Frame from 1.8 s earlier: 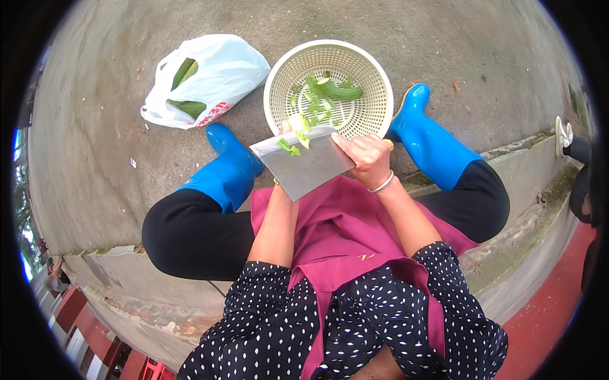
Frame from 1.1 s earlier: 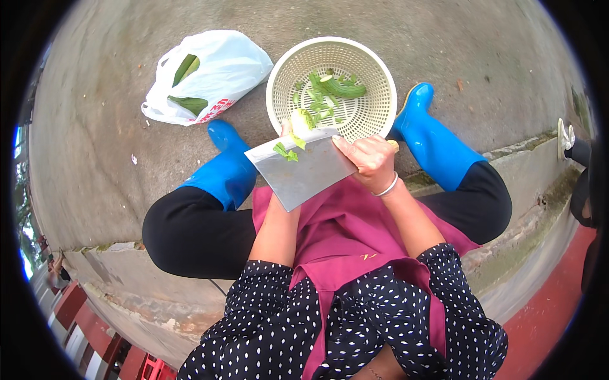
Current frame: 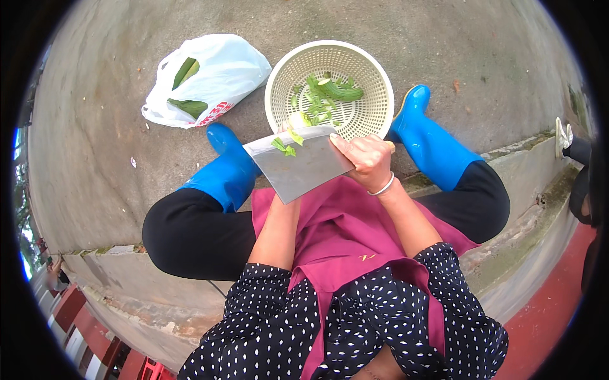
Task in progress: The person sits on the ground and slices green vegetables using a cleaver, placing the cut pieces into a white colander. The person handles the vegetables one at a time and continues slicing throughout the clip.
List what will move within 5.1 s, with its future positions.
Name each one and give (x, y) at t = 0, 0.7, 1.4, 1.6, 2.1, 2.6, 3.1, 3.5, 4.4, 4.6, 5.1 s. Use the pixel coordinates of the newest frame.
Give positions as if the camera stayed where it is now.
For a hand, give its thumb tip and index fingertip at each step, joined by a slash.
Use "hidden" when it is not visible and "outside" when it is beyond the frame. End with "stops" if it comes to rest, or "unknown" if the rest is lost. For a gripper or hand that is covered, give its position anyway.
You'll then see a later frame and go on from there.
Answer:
steel cleaver with wooden handle: (300, 163) (303, 190) (296, 202) (299, 195) (313, 151) (297, 188) (304, 172) (307, 161) (299, 178) (303, 165) (298, 186)
partly peeled pale green gourd: (298, 122) (292, 129) (296, 135) (300, 136) (299, 122) (296, 134) (297, 130) (294, 126) (300, 128) (302, 122) (301, 129)
left hand: (269, 147)/(285, 131) (267, 114)/(295, 114) (276, 120)/(296, 115) (279, 121)/(304, 120) (282, 121)/(302, 118) (275, 122)/(298, 115) (277, 123)/(298, 119) (279, 124)/(296, 115) (284, 118)/(304, 109) stops
right hand: (342, 148)/(335, 137) (342, 164)/(335, 153) (341, 175)/(329, 163) (343, 171)/(331, 159) (349, 147)/(346, 138) (337, 166)/(330, 157) (342, 154)/(336, 143) (346, 151)/(341, 143) (340, 158)/(334, 148) (344, 153)/(337, 141) (340, 164)/(331, 152)

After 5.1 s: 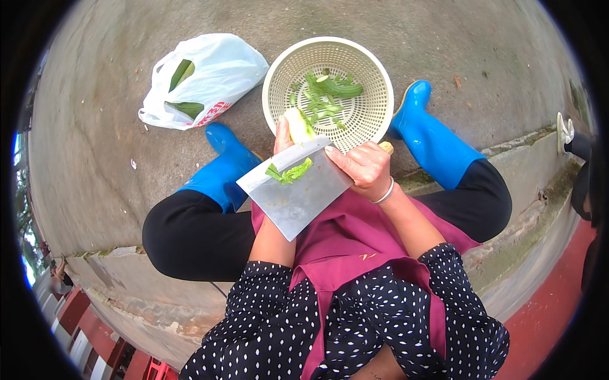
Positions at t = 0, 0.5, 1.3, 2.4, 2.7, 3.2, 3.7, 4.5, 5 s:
steel cleaver with wooden handle: (297, 186) (300, 170) (324, 109) (301, 192) (308, 169) (299, 198) (302, 184) (299, 191) (302, 175)
left hand: (278, 117)/(306, 108) (281, 122)/(306, 114) (276, 114)/(296, 107) (262, 114)/(287, 104) (264, 114)/(289, 105) (267, 109)/(292, 101) (276, 116)/(298, 110) (274, 115)/(294, 105) (279, 121)/(301, 113)
right hand: (339, 163)/(330, 151) (341, 153)/(334, 140) (354, 140)/(353, 131) (342, 169)/(333, 156) (350, 158)/(343, 145) (342, 173)/(333, 161) (344, 164)/(336, 152) (339, 165)/(332, 155) (342, 155)/(335, 145)

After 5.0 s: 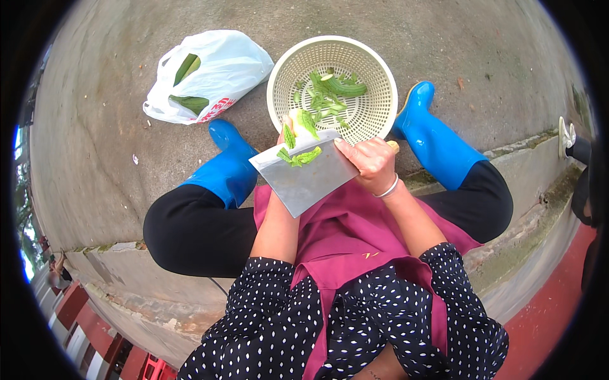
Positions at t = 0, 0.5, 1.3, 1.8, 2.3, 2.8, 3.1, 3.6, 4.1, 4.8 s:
steel cleaver with wooden handle: (304, 172) (321, 130) (308, 146) (303, 184) (298, 201) (302, 185) (303, 172) (318, 132) (299, 187) (307, 156)
partly peeled pale green gourd: (304, 126) (313, 154) (324, 171) (296, 125) (290, 126) (294, 126) (293, 123) (293, 136) (298, 127) (298, 121)
left hand: (282, 118)/(305, 111) (288, 119)/(303, 112) (284, 128)/(299, 116) (269, 108)/(295, 102) (258, 115)/(277, 98) (261, 117)/(283, 102) (265, 118)/(287, 107) (264, 117)/(277, 105) (271, 116)/(286, 101) (277, 125)/(293, 112)
right hand: (345, 153)/(338, 143) (353, 136)/(352, 128) (350, 139)/(347, 128) (345, 161)/(339, 150) (341, 175)/(333, 162) (342, 164)/(335, 150) (345, 157)/(338, 143) (352, 147)/(348, 135) (342, 164)/(334, 154) (347, 151)/(342, 138)

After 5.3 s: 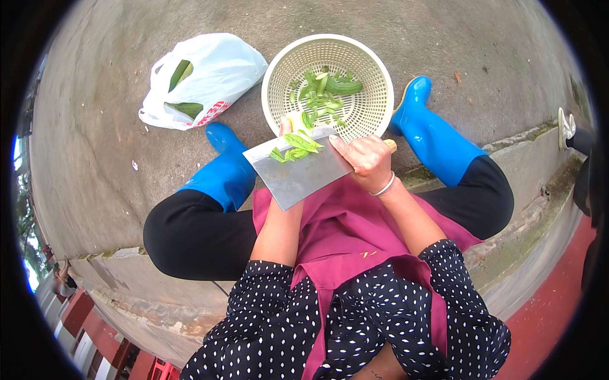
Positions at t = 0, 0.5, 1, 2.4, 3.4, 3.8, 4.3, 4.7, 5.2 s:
steel cleaver with wooden handle: (299, 167) (303, 154) (319, 115) (313, 126) (306, 167) (313, 149) (304, 172) (309, 153) (301, 181)
partly peeled pale green gourd: (299, 122) (296, 121) (308, 142) (305, 149) (298, 123) (292, 118) (295, 121) (298, 124) (300, 128)
left hand: (280, 121)/(294, 109) (274, 131)/(288, 118) (285, 119)/(301, 113) stops
right hand: (341, 152)/(333, 140) (344, 146)/(338, 134) (351, 136)/(348, 126) (348, 135)/(347, 127) (345, 150)/(338, 138) (351, 143)/(345, 132) (344, 151)/(336, 140) (349, 141)/(343, 129) (342, 159)/(333, 147)

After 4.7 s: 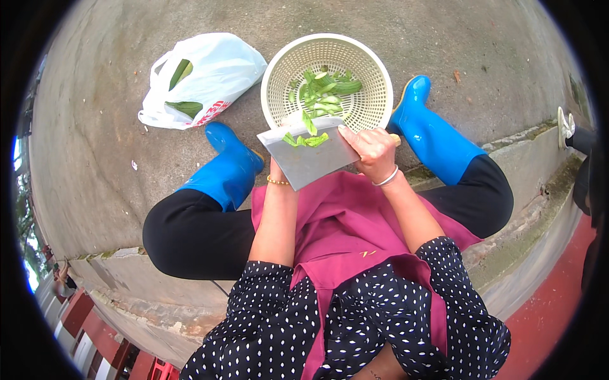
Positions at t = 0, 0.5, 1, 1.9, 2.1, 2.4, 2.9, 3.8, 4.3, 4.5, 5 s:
steel cleaver with wooden handle: (308, 152) (300, 179) (306, 164) (301, 164) (305, 156) (326, 111) (302, 163) (322, 111) (306, 153) (306, 153) (358, 87)
partly peeled pale green gourd: (297, 123) (300, 126) (300, 119) (299, 120) (300, 117) (308, 144) (302, 120) (306, 145) (300, 116) (301, 114) (306, 134)
right hand: (349, 139)/(342, 128) (341, 157)/(333, 146) (345, 148)/(338, 134) (342, 148)/(334, 135) (346, 143)/(339, 130) (356, 131)/(352, 121) (342, 149)/(335, 136) (353, 130)/(353, 120) (345, 144)/(339, 133) (345, 141)/(342, 131) (361, 126)/(361, 122)

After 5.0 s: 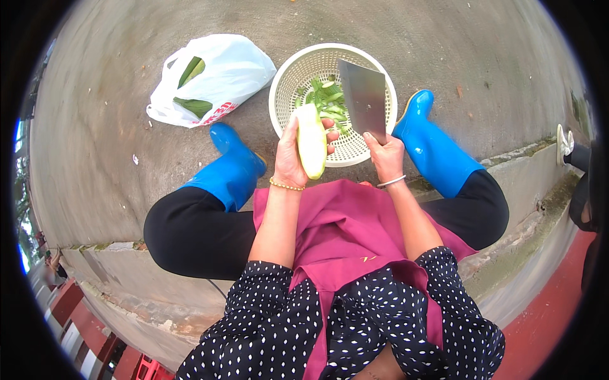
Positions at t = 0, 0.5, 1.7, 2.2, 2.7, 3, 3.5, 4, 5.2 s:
steel cleaver with wooden handle: (364, 98) (320, 141) (413, 86) (408, 80) (299, 180) (279, 204) (287, 189) (313, 134) (299, 181)
partly peeled pale green gourd: (311, 141) (314, 113) (309, 96) stops
green ridged unpeeled gourd: (349, 96) (349, 96) (349, 96) (334, 88) (303, 113) (296, 133) (301, 133) (306, 151) (305, 127)
left hand: (293, 115)/(318, 110) (324, 133)/(318, 112) (343, 105)/(348, 94) (330, 74)/(337, 78) (278, 114)/(311, 115) (267, 121)/(302, 124) (273, 119)/(305, 125) (273, 117)/(300, 113) (291, 121)/(308, 122)
right hand: (364, 136)/(364, 132) (355, 144)/(352, 133) (394, 120)/(392, 122) (393, 115)/(391, 112) (355, 171)/(351, 153) (329, 181)/(318, 170) (334, 171)/(327, 159) (347, 148)/(346, 137) (340, 165)/(336, 154)

